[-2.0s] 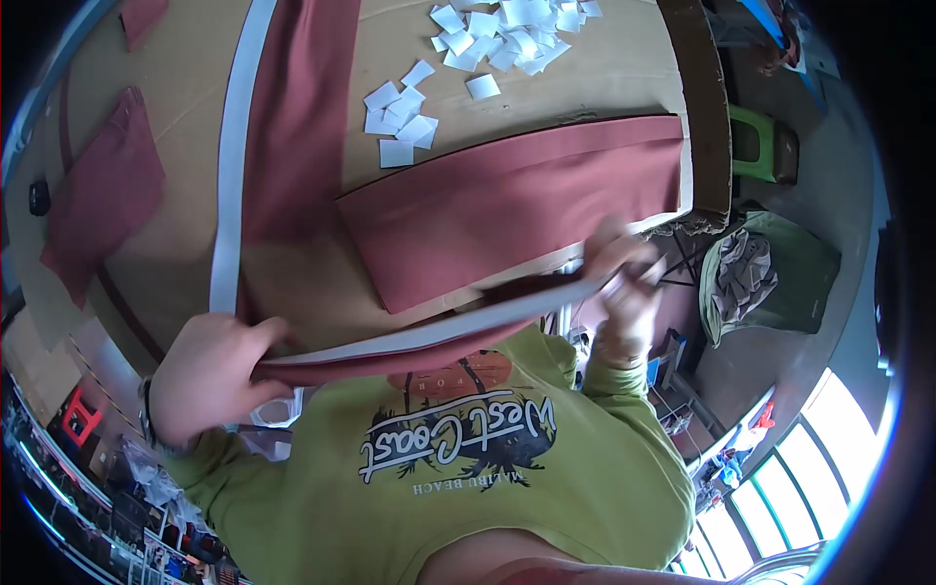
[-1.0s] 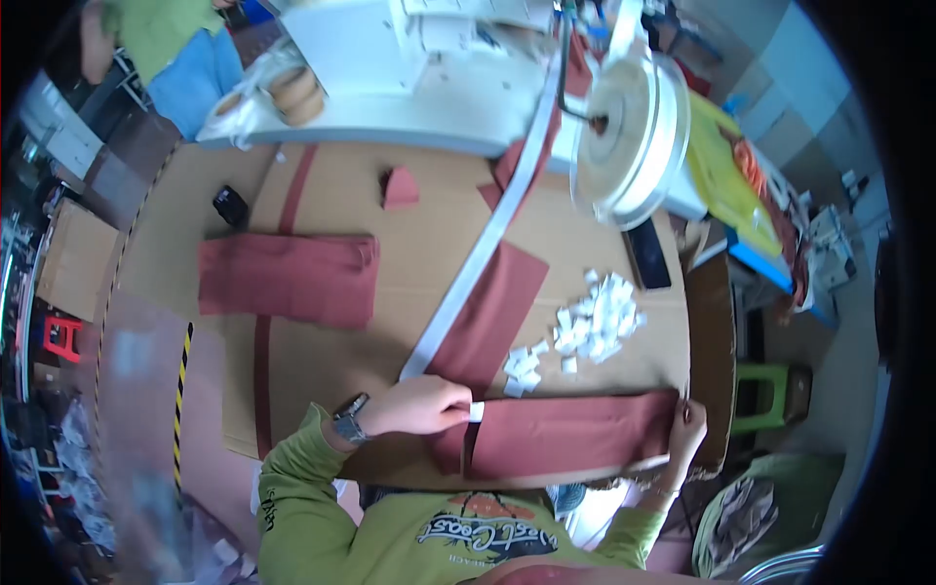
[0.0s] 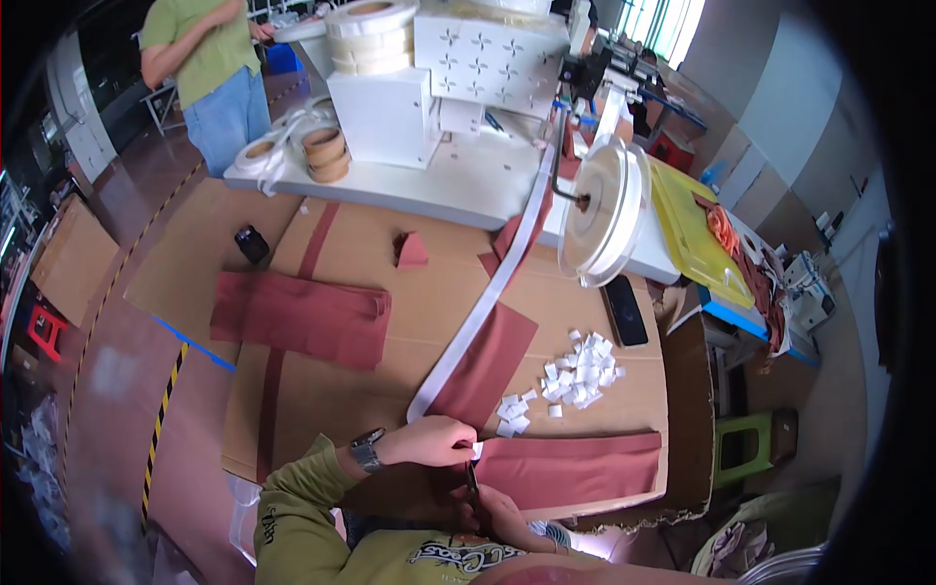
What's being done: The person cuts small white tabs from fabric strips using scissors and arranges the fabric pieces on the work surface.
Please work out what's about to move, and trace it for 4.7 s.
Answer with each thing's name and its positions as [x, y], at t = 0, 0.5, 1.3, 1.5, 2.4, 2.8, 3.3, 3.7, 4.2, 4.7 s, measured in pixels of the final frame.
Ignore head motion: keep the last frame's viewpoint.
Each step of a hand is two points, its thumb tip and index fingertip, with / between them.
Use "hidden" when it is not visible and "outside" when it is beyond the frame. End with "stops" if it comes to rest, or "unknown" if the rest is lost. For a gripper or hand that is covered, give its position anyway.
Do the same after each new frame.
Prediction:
small thread scissors: [471, 480] [473, 478] [479, 472] [480, 469] [558, 440] [521, 445] [522, 441] [530, 451] [664, 490] [676, 445]
maroon fabric panel: [570, 468] [562, 457] [559, 454] [558, 453] [570, 442] [570, 442] [570, 442] [570, 442] [570, 442] hidden
maroon fabric panel: [480, 369] [486, 374] [485, 381] [485, 383] [497, 369] [499, 370] [498, 371] [498, 374] [528, 516] [555, 485]
maroon fabric panel: hidden hidden hidden hidden hidden hidden hidden hidden [471, 377] [489, 370]
long white elastic tape: [490, 292] [460, 351] [458, 368] [459, 368] [479, 351] [485, 351] [484, 352] [482, 355] [444, 376] [477, 353]
small white tab: [475, 450] [471, 450] [472, 452] [474, 455] [527, 441] [527, 425] [528, 427] [530, 413] stops
left hand: [469, 454]/[457, 454] [462, 451]/[456, 452] [472, 454]/[468, 458] [474, 455]/[470, 461] [502, 433]/[508, 425] [510, 422]/[508, 423] [512, 425]/[509, 426] [489, 450]/[506, 423] [383, 511]/[400, 491] [457, 470]/[470, 454]
right hand: [476, 488]/[449, 492] [485, 486]/[455, 491] [489, 473]/[461, 479] [486, 474]/[463, 482] [546, 438]/[527, 437] [531, 441]/[501, 451] [530, 440]/[501, 451] [507, 449]/[506, 457] [641, 484]/[641, 479] [661, 441]/[663, 443]

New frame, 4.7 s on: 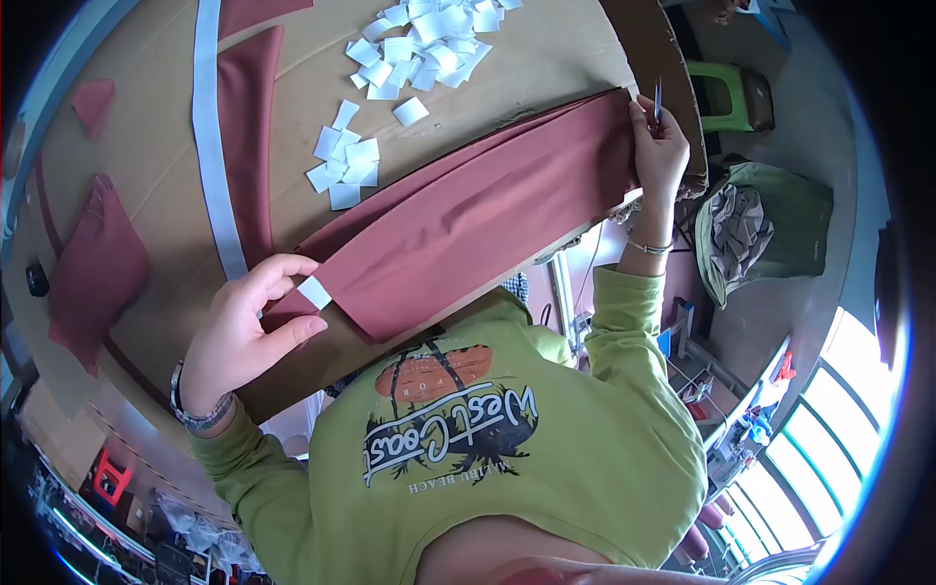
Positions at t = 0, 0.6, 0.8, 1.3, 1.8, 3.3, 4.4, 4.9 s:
small thread scissors: [657, 111] [671, 126] [546, 191] [356, 309] [349, 301] [377, 247] [453, 394] [620, 183]
maroon fabric panel: [490, 219] [473, 219] [459, 224] [458, 216] [459, 213] [480, 195] stops
maroon fabric panel: [249, 139] [249, 161] [252, 170] [251, 185] [254, 189] [251, 158] [249, 273] [428, 232]
maroon fabric panel: [263, 12] [263, 12] [263, 12] [263, 12] [263, 12] [263, 12] [263, 12] [236, 144]
long white elastic tape: [208, 139] [214, 169] [217, 173] [216, 189] [219, 194] [211, 160] [203, 223] [177, 147]
small white tab: [314, 292] [305, 274] [311, 276] [311, 283] [317, 286] [365, 217] [362, 153] [362, 153]
left hand: [316, 323]/[314, 286] [300, 293]/[293, 278] [305, 290]/[299, 296] [314, 298]/[317, 311] [319, 301]/[316, 319] [333, 252]/[336, 259] [277, 418]/[273, 363] [266, 285]/[258, 245]
right hand: [633, 106]/[634, 107] [634, 114]/[634, 106] [507, 213]/[510, 168] [372, 305]/[343, 336] [361, 303]/[336, 333] [389, 235]/[353, 279] [421, 374]/[419, 377] [583, 191]/[582, 193]

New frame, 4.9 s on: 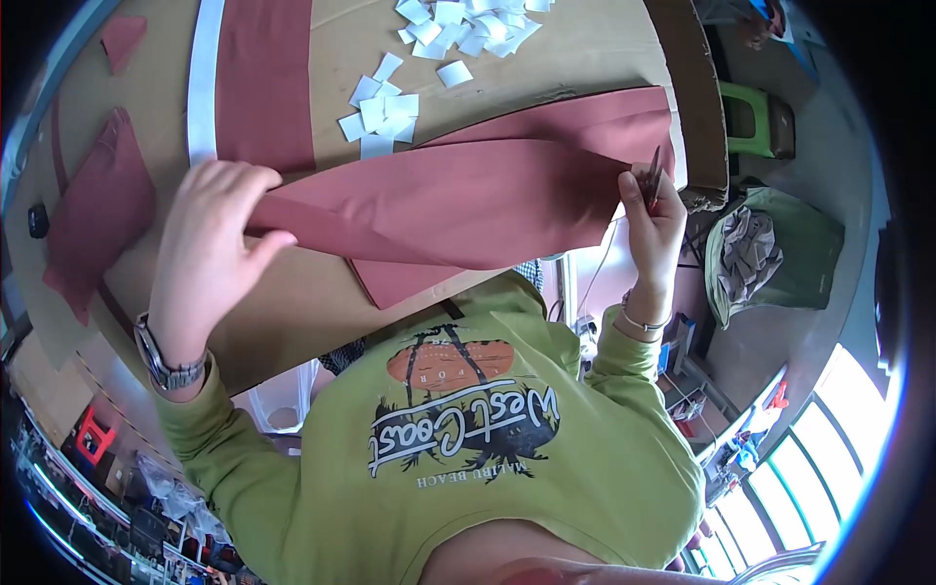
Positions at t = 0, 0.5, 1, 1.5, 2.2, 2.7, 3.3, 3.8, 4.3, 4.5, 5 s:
small thread scissors: [651, 178] [676, 205] [674, 168] [681, 112] [716, 124] [379, 284] [374, 266] [443, 205] [427, 193] [422, 186] [447, 163]
maroon fabric panel: [453, 202] [462, 256] [466, 220] [492, 196] [496, 196] [508, 190] [522, 190] [611, 133] stops
maroon fabric panel: [265, 85] [258, 141] [277, 99] [286, 76] [271, 106] [285, 118] [284, 124] [298, 115] [314, 76] [321, 73] [322, 73]
long white elastic tape: [202, 80] [198, 83] [262, 71] [276, 60] [252, 98] [262, 107] [257, 119] [269, 100] [287, 47] [294, 53] [293, 52]
small white tab: hidden hidden hidden [315, 240] [313, 232] [333, 231] [346, 244] [389, 230] [402, 130] [422, 152] [416, 131]
left hand: [275, 238]/[273, 192] [249, 294]/[265, 265] [262, 244]/[274, 225] [309, 264]/[308, 237] [304, 247]/[300, 237] [324, 245]/[322, 238] [335, 259]/[337, 249] [354, 246]/[352, 224] [364, 166]/[361, 158] [373, 176]/[370, 162] [372, 200]/[370, 165]
right hand: [613, 182]/[612, 184] [647, 198]/[643, 195] [652, 154]/[653, 154] [663, 108]/[665, 110] [677, 103]/[676, 106] [403, 277]/[365, 314] [390, 262]/[355, 294] [398, 233]/[385, 233] [447, 186]/[409, 217] [435, 185]/[396, 223] [419, 197]/[396, 209]

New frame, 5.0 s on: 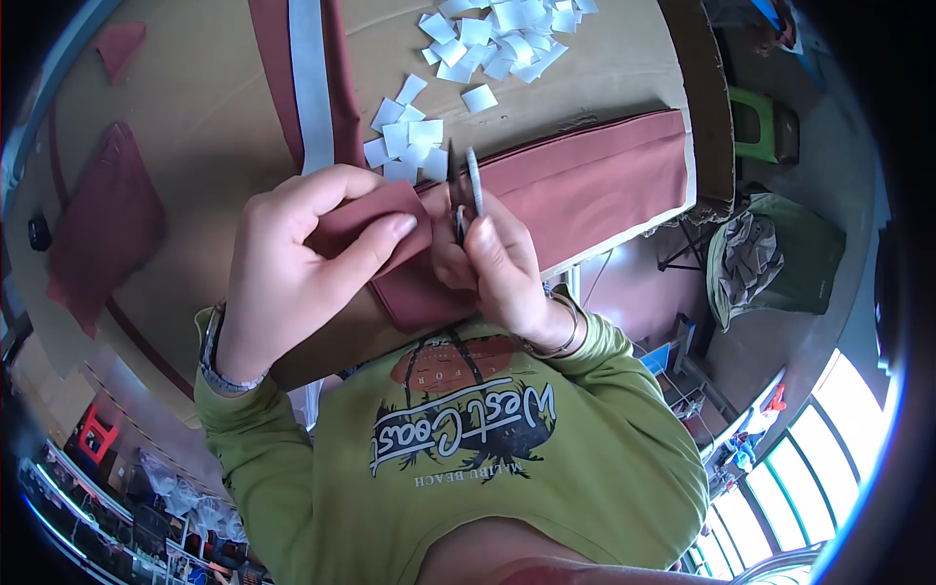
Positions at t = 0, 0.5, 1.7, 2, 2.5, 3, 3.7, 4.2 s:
small thread scissors: [465, 195] [615, 340] [638, 217] [754, 268] hidden hidden hidden hidden
maroon fabric panel: [339, 102] [425, 355] [450, 228] [445, 240] [440, 233] stops
maroon fabric panel: hidden [250, 132] [229, 42] [233, 61] [239, 70] stops
long white elastic tape: [310, 85] [213, 184] [203, 1] [204, 13] stops
left hand: [392, 233]/[389, 198] [326, 427]/[324, 364] [243, 220]/[258, 194] [248, 226]/[260, 184] unknown
right hand: [438, 229]/[414, 238] [583, 356]/[584, 354] [621, 220]/[622, 215] [784, 251]/[772, 229] [826, 349]/[811, 346] [755, 521]/[731, 518] [703, 486]/[691, 468] unknown

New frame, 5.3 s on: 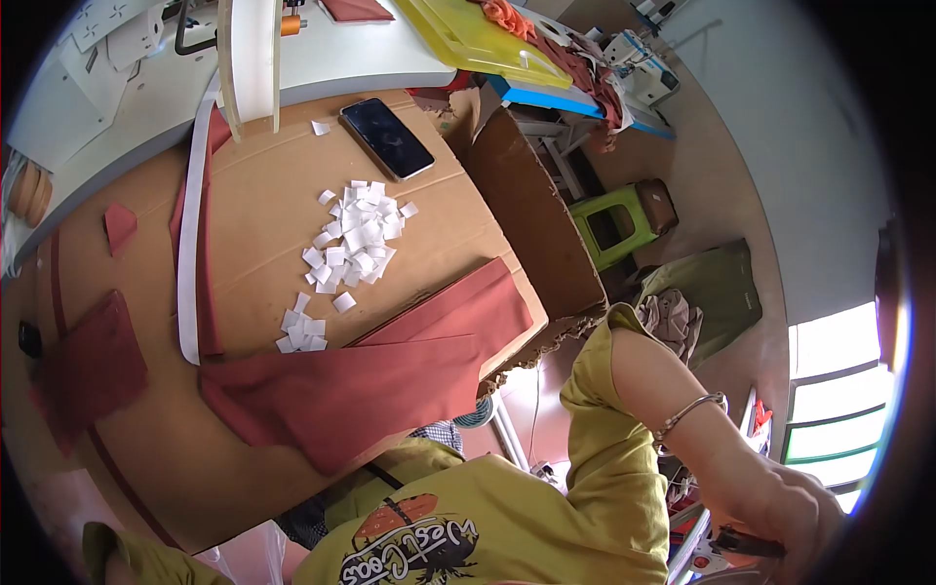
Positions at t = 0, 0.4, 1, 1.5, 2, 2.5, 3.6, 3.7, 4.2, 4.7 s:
small thread scissors: [746, 543] [641, 458] [489, 336] [490, 346] [546, 296] [520, 272] [306, 442] [302, 442] [299, 433] [305, 423]
maroon fabric panel: [344, 395] [344, 395] [345, 400] [354, 382] [395, 376] [396, 370] [386, 368] [386, 368] [391, 367] [406, 359]
maroon fabric panel: [206, 271] [206, 271] [206, 271] [201, 265] [217, 310] [225, 301] [229, 329] [229, 332] [235, 337] [235, 337]
long white elastic tape: [190, 227] [190, 227] [190, 227] [185, 203] [191, 266] [204, 268] [210, 325] [209, 326] stops
small white tab: hidden hidden hidden hidden [262, 415] [263, 408] [269, 412] [269, 414] [280, 424] [282, 427]
right hand: outside [571, 507]/[556, 496] [473, 357]/[477, 337] [479, 360]/[482, 346] [524, 304]/[524, 297] [502, 272]/[507, 265] [317, 435]/[298, 461] [314, 435]/[295, 461] [309, 432]/[290, 452] [312, 428]/[297, 444]

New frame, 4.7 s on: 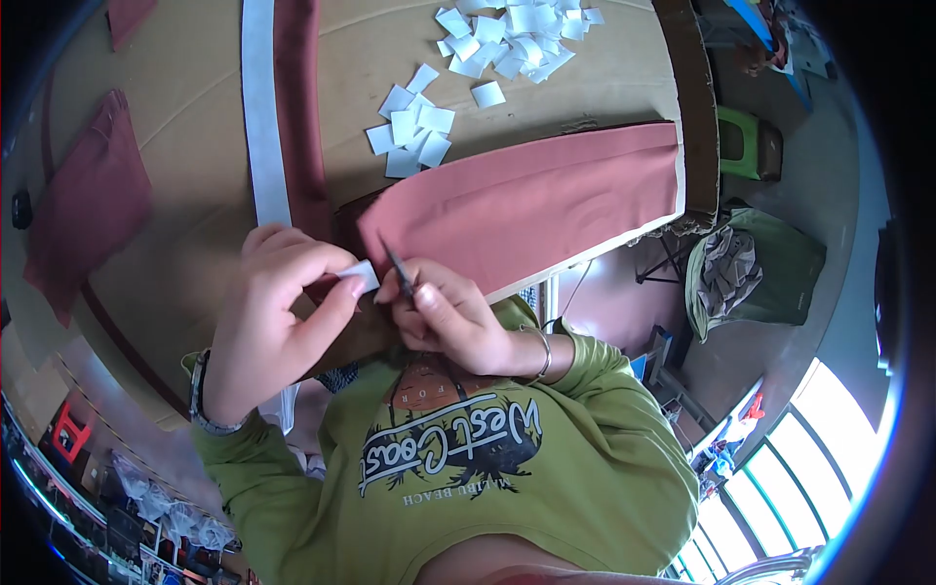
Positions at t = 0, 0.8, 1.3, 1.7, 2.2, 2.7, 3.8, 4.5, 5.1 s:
small thread scissors: [401, 273] [449, 214] [457, 210] [455, 197] [483, 387] [701, 187] [396, 294] [402, 293] [402, 284]
maroon fabric panel: [300, 124] [345, 49] [337, 65] [338, 62] [304, 232] [544, 241] [533, 209] [531, 208] [538, 204]
maroon fabric panel: hidden hidden hidden hidden outside [358, 72] [344, 110] [348, 114] [353, 110]
long white elastic tape: [262, 114] [306, 18] [294, 39] [295, 36] [238, 147] [313, 74] [304, 112] [304, 117] [305, 122]
small white tab: [360, 276] [449, 168] [463, 177] [456, 153] [437, 79] stops
small white tab: hidden hidden hidden hidden hidden [339, 314] [352, 254] [363, 262] [372, 264]
left hand: [349, 290]/[352, 279] [409, 186]/[406, 172] [415, 197]/[412, 188] [397, 201]/[398, 184] [297, 433]/[292, 377] [340, 332]/[333, 313] [354, 265]/[351, 277] [357, 269]/[357, 283] [368, 268]/[370, 284]
right hand: [413, 285]/[380, 305] [469, 218]/[422, 250] [467, 211]/[423, 245] [468, 206]/[430, 243] [449, 389]/[453, 389] [684, 176]/[678, 177] [421, 298]/[378, 330] [419, 289]/[377, 323] [412, 286]/[383, 314]

